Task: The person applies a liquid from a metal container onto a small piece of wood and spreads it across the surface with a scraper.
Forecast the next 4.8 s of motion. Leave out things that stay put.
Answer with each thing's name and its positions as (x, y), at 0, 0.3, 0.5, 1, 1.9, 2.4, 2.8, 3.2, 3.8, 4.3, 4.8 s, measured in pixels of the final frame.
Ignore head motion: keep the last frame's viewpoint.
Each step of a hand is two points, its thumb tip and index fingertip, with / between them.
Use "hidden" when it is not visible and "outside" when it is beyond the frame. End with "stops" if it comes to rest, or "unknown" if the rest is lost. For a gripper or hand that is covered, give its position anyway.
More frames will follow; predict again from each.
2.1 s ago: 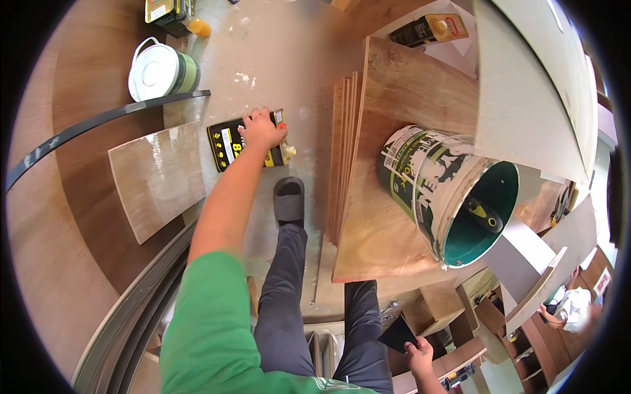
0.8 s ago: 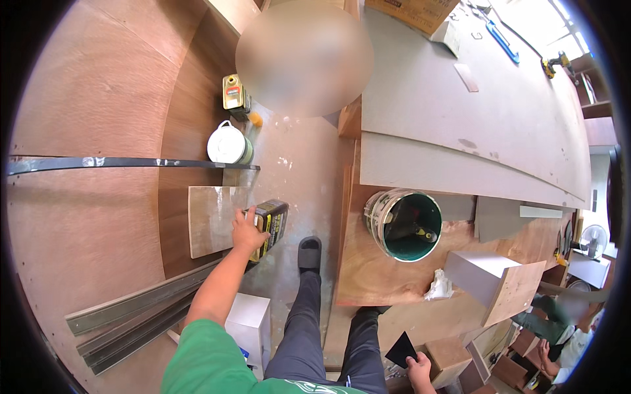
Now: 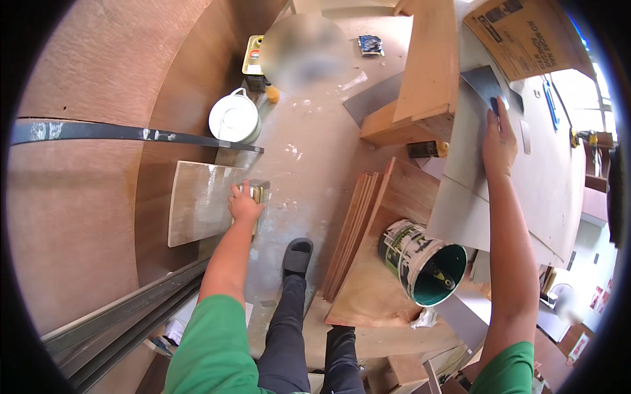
black and gold rectangular metal can: (254, 56) (254, 56) (254, 56) (258, 57) (243, 31) (292, 195) (387, 391) outside (503, 387) (518, 358) (515, 355)
dark blue triangular scraper: (485, 87) (483, 92) (479, 89) (483, 92) (470, 90) (554, 198) (434, 391) outside outside (427, 391) (465, 365)
left hand: (263, 208)/(245, 181) (276, 178)/(260, 150) (275, 104)/(255, 85) (270, 72)/(241, 58) (249, 36)/(223, 14) (237, 288)/(183, 180) outside outside outside (513, 377)/(530, 370) (500, 381)/(514, 375)
right hand: (494, 113)/(500, 98) (490, 118)/(494, 103) (487, 118)/(491, 102) (492, 123)/(495, 105) (480, 122)/(485, 104) (544, 241)/(549, 224) outside outside outside (429, 393)/(427, 390) (467, 364)/(464, 363)

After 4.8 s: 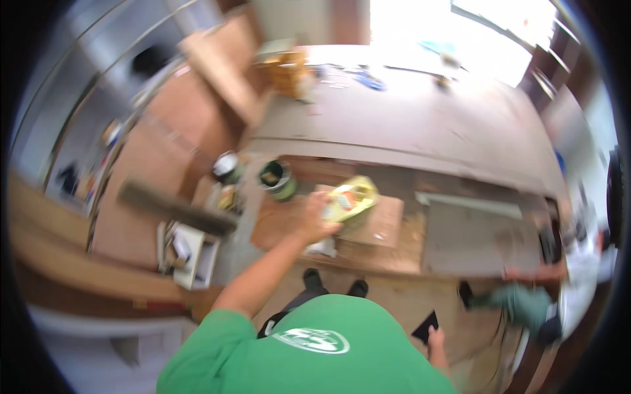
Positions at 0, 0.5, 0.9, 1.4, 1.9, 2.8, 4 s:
dark blue triangular scraper: (427, 328) (438, 293) (422, 313) (408, 321) (408, 318) (427, 322) (425, 310)
left hand: (336, 226)/(328, 200) (340, 234)/(322, 202) (286, 307)/(282, 303) (314, 268)/(310, 266) (290, 280)/(288, 279) (290, 309)/(291, 315) (292, 315)/(297, 322)
right hand: (428, 325)/(428, 327) (436, 299)/(440, 295) (423, 314)/(423, 315) (410, 322)/(410, 324) (410, 318)/(410, 319) (427, 323)/(427, 323) (426, 314)/(424, 314)

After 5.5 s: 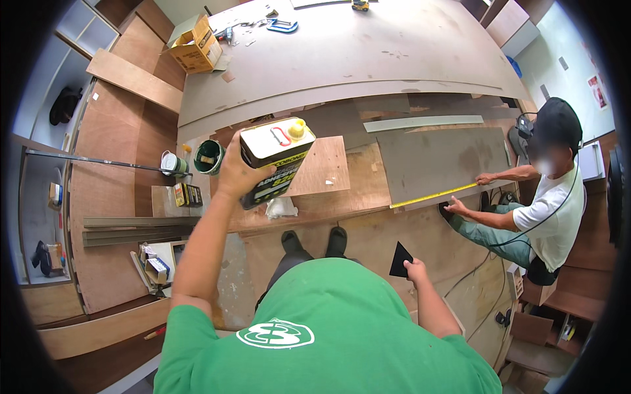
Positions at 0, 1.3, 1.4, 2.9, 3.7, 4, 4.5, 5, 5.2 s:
black and gold rectangular metal can: (276, 158) (273, 152) (273, 152) (269, 154) (249, 159) (236, 155) (195, 172) (227, 174) (233, 177)
dark blue triangular scraper: (400, 261) (400, 269) (399, 268) (395, 232) (389, 209) (380, 213) (370, 209) (343, 219) (335, 226)
left hand: (272, 168)/(246, 131) (281, 164)/(294, 112) (282, 164)/(295, 112) (263, 163)/(271, 106) (234, 185)/(220, 142) (226, 187)/(207, 147) (201, 193)/(179, 181) (238, 188)/(217, 184) (246, 192)/(224, 188)
right hand: (404, 261)/(403, 261) (402, 270)/(401, 271) (402, 270)/(400, 271) (404, 235)/(401, 231) (400, 211)/(394, 203) (390, 214)/(386, 206) (381, 209)/(376, 206) (351, 215)/(351, 214) (341, 225)/(341, 223)

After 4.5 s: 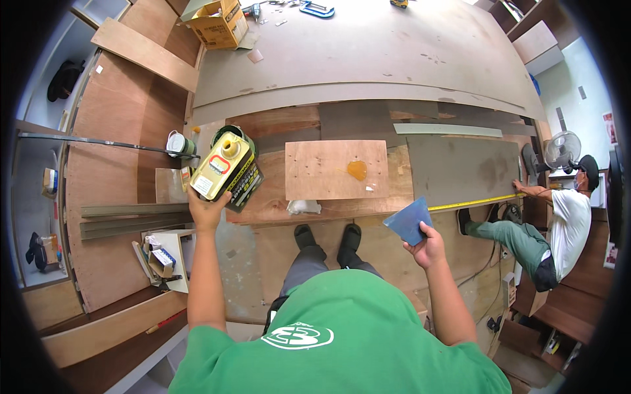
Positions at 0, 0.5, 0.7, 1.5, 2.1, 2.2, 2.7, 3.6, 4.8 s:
black and gold rectangular metal can: (227, 169) (251, 167) (257, 170) (259, 181) stops
dark blue triangular scraper: (410, 222) (387, 231) (378, 237) (383, 229) (416, 218) (432, 199) (433, 229) (406, 174) (365, 156)
left hand: (228, 192)/(201, 176) (261, 182)/(236, 176) (268, 186)/(243, 180) (291, 224)/(302, 236) (445, 250)/(473, 309) (444, 191)/(454, 229) (321, 150)/(314, 141) stops
right hand: (422, 223)/(415, 219) (397, 229)/(394, 226) (387, 237)/(384, 235) (391, 230)/(388, 227) (424, 218)/(418, 216) (434, 216)/(428, 214) (440, 228)/(436, 226) (420, 185)/(409, 174) (381, 165)/(368, 167)

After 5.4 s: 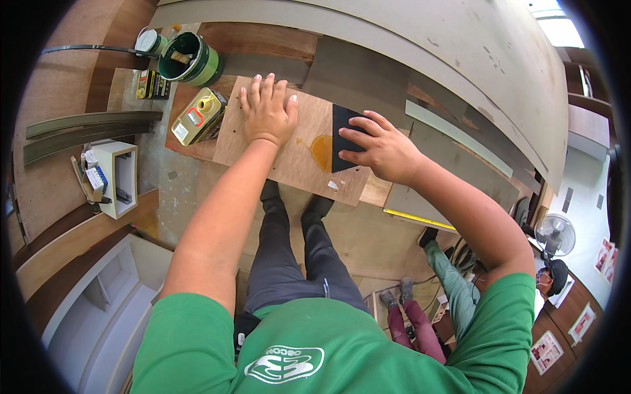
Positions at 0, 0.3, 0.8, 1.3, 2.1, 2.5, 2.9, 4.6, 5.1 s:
dark blue triangular scraper: (345, 138) (359, 126) (394, 122) (377, 115) (341, 114) (371, 99) (416, 114) (392, 179) (355, 167)
right hand: (367, 158)/(345, 155) (381, 146)/(359, 144) (415, 142)/(393, 140) (405, 140)/(377, 134) (368, 131)/(343, 132) (399, 116)/(373, 116) (437, 134)/(414, 128) (409, 195)/(391, 180) (368, 193)/(349, 175)

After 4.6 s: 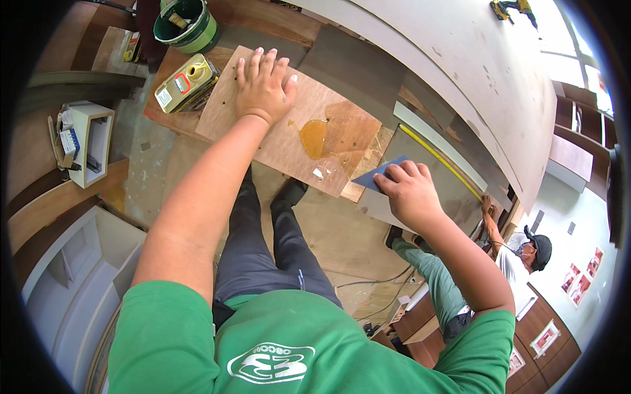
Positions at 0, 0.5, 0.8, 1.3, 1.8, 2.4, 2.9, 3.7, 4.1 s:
dark blue triangular scraper: (380, 175) (344, 158) (340, 155) (360, 214) (328, 171) (330, 180) (336, 180) (346, 180) (348, 184)
right hand: (394, 193)/(379, 176) (354, 185)/(337, 165) (350, 180)/(333, 157) (368, 233)/(354, 214) (329, 201)/(324, 171) (328, 205)/(327, 179) (327, 224)/(326, 204) (350, 180)/(351, 173) (349, 182)/(351, 175)

